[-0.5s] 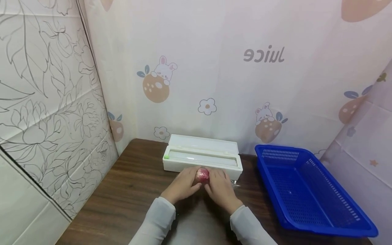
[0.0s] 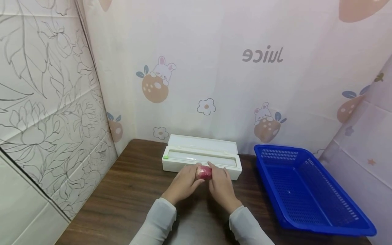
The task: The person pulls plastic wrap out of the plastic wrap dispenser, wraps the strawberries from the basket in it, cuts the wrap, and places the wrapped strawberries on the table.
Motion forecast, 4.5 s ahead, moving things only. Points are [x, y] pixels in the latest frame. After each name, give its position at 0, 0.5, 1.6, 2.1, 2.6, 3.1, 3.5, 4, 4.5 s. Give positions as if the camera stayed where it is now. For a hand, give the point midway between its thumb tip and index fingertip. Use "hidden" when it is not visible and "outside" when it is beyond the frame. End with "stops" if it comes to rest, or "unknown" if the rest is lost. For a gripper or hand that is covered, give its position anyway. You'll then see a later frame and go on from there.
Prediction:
left hand: [208, 174] [209, 169] [211, 169] [210, 171] [202, 165] [202, 171] [205, 176] [212, 177] [215, 177]
right hand: [215, 171] [217, 171] [204, 183] [218, 168] [220, 166] [219, 167] [217, 169] stops

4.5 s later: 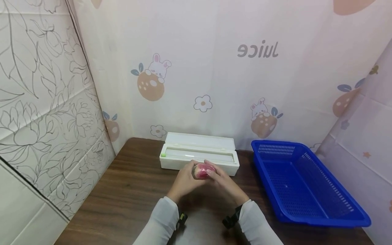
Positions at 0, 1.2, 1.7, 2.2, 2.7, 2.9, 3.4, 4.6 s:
left hand: [211, 174] [200, 168] [203, 169] [204, 172] stops
right hand: [212, 168] [214, 170] [213, 171] [211, 175] [207, 176] stops

